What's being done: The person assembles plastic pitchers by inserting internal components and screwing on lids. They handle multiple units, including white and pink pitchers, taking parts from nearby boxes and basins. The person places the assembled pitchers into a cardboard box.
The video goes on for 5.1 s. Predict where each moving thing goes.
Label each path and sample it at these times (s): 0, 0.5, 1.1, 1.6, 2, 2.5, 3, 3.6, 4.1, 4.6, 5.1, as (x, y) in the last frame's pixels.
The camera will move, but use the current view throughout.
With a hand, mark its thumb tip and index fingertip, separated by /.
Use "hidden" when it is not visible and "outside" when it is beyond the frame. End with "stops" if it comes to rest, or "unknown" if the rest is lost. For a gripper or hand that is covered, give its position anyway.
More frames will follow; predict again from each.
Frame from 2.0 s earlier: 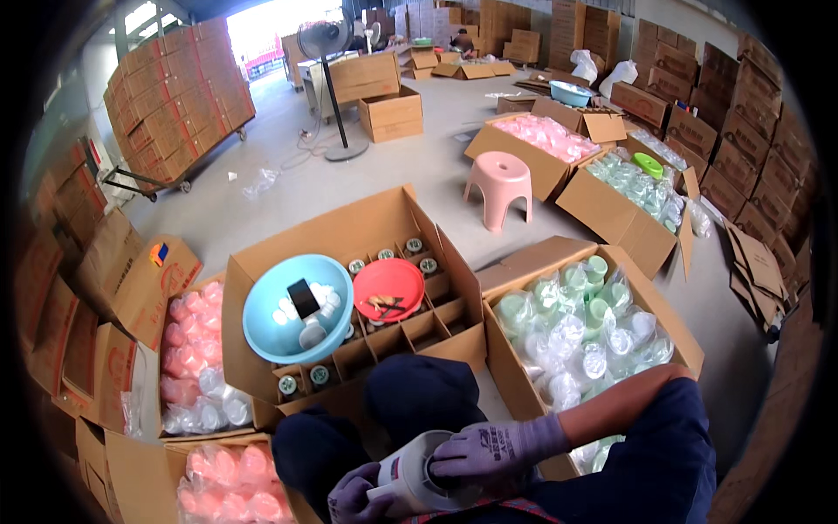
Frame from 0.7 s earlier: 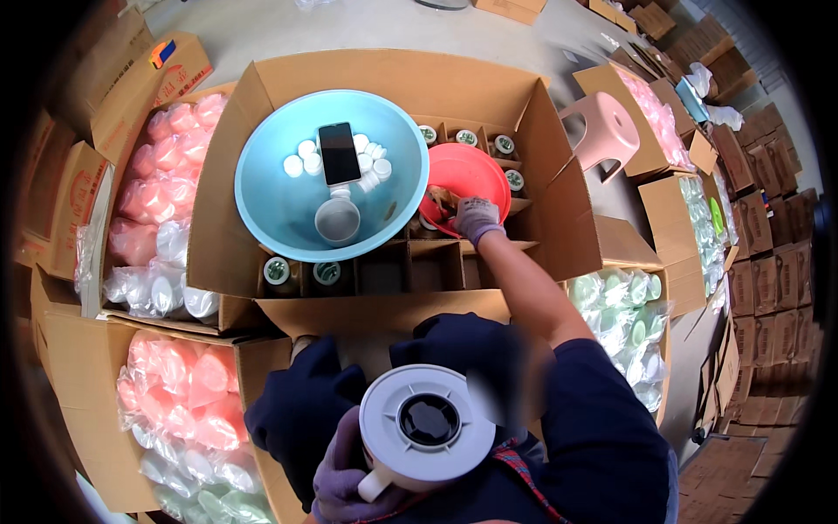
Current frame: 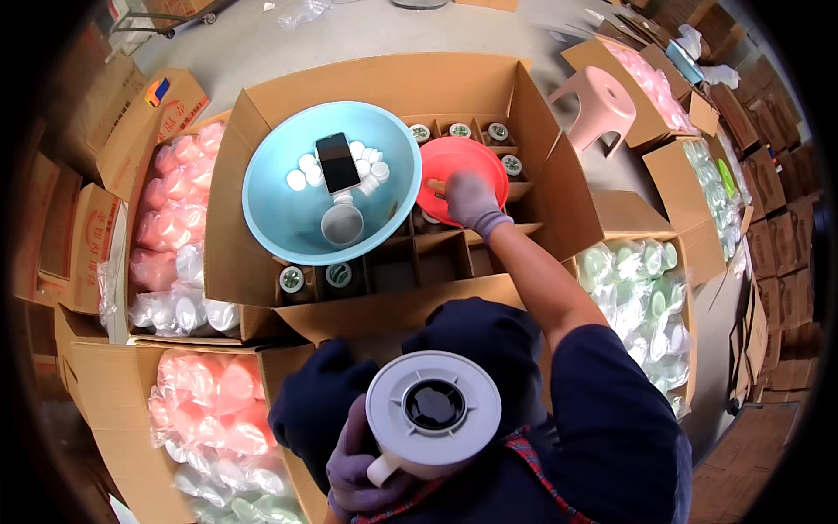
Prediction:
white plastic pitcher: (429, 417) (458, 468) (477, 502) (480, 462) (410, 430) (428, 413) (405, 407) (414, 409) (408, 396) (412, 416) (415, 489)
small wooden tool: (448, 194) (524, 496) (527, 481) (530, 470) (479, 216) (450, 192) stops
white screw stopper: hidden hidden hidden hidden hidden hidden (369, 156) (394, 394) (414, 369) hidden hidden
grey-white cup lid: (342, 224) (342, 224) (342, 224) (342, 224) (342, 224) (342, 224) (342, 224) (342, 224) (338, 221) (419, 397) (426, 402)
left hand: (415, 468)/(406, 441) (408, 502)/(421, 487) (436, 498)/(449, 482) outside/(432, 513) (365, 500)/(364, 480) (390, 459)/(380, 443) (373, 447)/(370, 440) (388, 453)/(382, 444) (390, 449)/(377, 447) (386, 450)/(384, 432) (503, 490)/(487, 468)
right hand: (452, 201)/(450, 191) (546, 477)/(542, 478) outside (554, 456)/(548, 441) (485, 198)/(480, 203) (395, 201)/(392, 188) (363, 181)/(364, 165) (428, 450)/(351, 383) (344, 202)/(351, 192) (472, 431)/(437, 405) (437, 409)/(417, 358)

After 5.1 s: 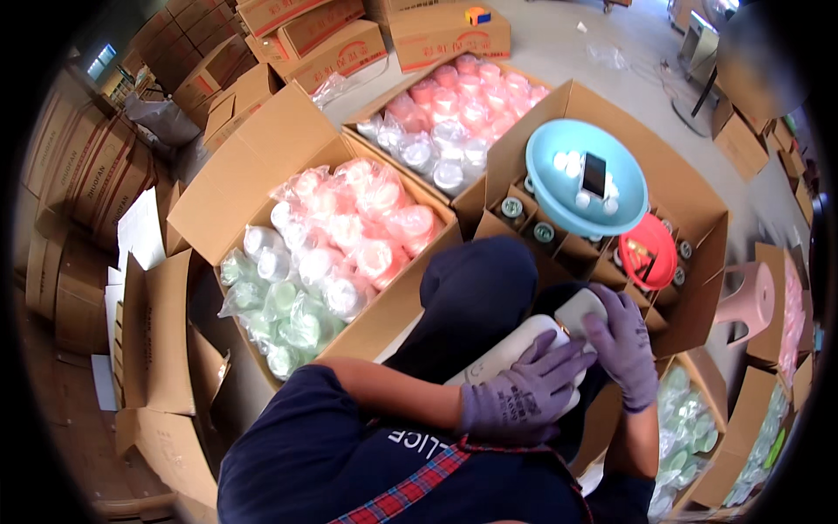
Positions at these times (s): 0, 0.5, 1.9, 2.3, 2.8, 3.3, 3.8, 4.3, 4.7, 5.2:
white plastic pitcher: (517, 364) (544, 352) (562, 369) (575, 357) (578, 347) (568, 344) (509, 370) (509, 370) (509, 370) (535, 376)
grey-white cup lid: (580, 314) (588, 304) (598, 311) (606, 295) (608, 285) (598, 275) (555, 311) (555, 311) (555, 311) (575, 311)
clear plastic bag: hidden hidden hidden (410, 108) (416, 104) (450, 67) (651, 162) (652, 222) (637, 307) (557, 352)
left hand: (551, 431)/(565, 397) (576, 414)/(593, 386) (469, 204)/(464, 192) (512, 131)/(503, 113) (438, 129)/(431, 120) (456, 97)/(459, 77) (580, 161)/(574, 71) (608, 221)/(615, 193) (525, 307)/(536, 284) (469, 404)/(472, 397)
right hand: (586, 321)/(597, 286) (607, 296)/(601, 274) (616, 298)/(611, 286) (633, 270)/(618, 272) (633, 250)/(620, 262) (623, 234)/(608, 245) (674, 174)/(665, 180) (649, 245)/(660, 240) (601, 378)/(620, 348) (516, 452)/(519, 447)

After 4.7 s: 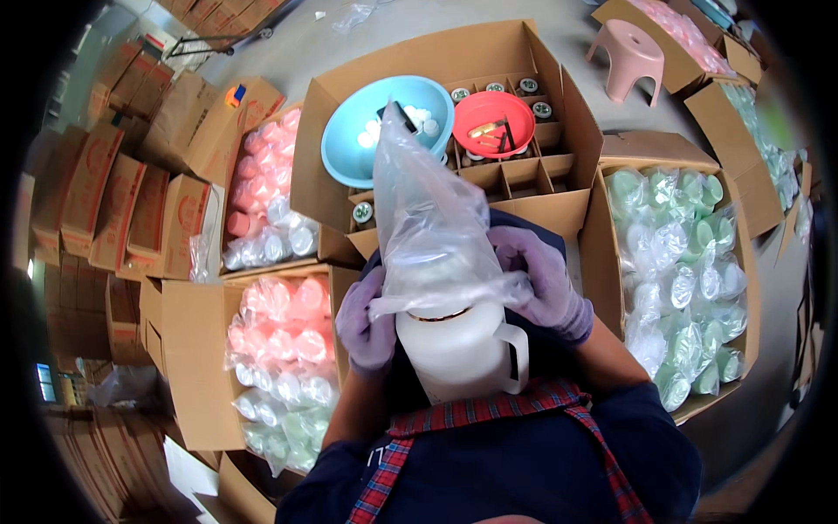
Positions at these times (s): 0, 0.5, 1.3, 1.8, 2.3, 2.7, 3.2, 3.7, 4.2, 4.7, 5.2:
white plastic pitcher: (456, 347) (468, 327) (309, 341) (231, 328) (242, 325) (232, 394) stops
grey-white cup lid: (439, 284) (442, 254) (331, 314) (220, 337) (238, 329) (229, 393) stops
clear plastic bag: (432, 223) (434, 306) (278, 350) (221, 327) (238, 321) (230, 392) stops
cardboard box of pink, white and green pitchers: (275, 367) (275, 367) (275, 367) (275, 367) (275, 367) (275, 367) (288, 397) (282, 392) (290, 441) (287, 451) (287, 451)
cardboard box of pink and white pitchers: (266, 194) (266, 194) (266, 194) (266, 194) (266, 194) (266, 194) (266, 194) (266, 194) (266, 194) (277, 207) (278, 238)
left hand: (384, 300)/(377, 276) (437, 394)/(432, 388) (305, 337)/(299, 331) (252, 299)/(246, 295) (269, 301)/(262, 300) (299, 282)/(297, 282) (299, 273)/(302, 270) (298, 285)/(297, 280) (296, 378)/(296, 375) (347, 248)/(331, 245) (344, 310)/(336, 309)
right hand: (498, 287)/(493, 247) (514, 393)/(509, 390) (536, 360)/(527, 343) (465, 327)/(461, 316) (458, 308)/(455, 303) (462, 299)/(457, 298) (341, 289)/(326, 282) (377, 344)/(355, 342) (444, 284)/(431, 274) (481, 298)/(473, 288) (478, 305)/(471, 297)

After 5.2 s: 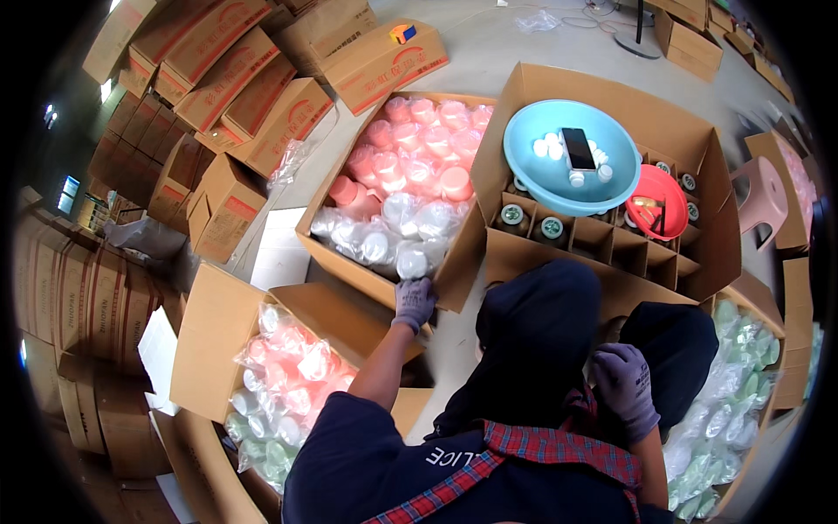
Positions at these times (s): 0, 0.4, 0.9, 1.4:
cardboard box of pink and white pitchers: (406, 190) (384, 247) (392, 256) (384, 251)
left hand: (436, 295)/(428, 290) (404, 383)/(400, 376) (254, 258)/(233, 237) (302, 273)/(287, 273)
right hand: (599, 366)/(599, 356) (579, 369)/(578, 359) (580, 353)/(581, 347) (558, 359)/(563, 352)

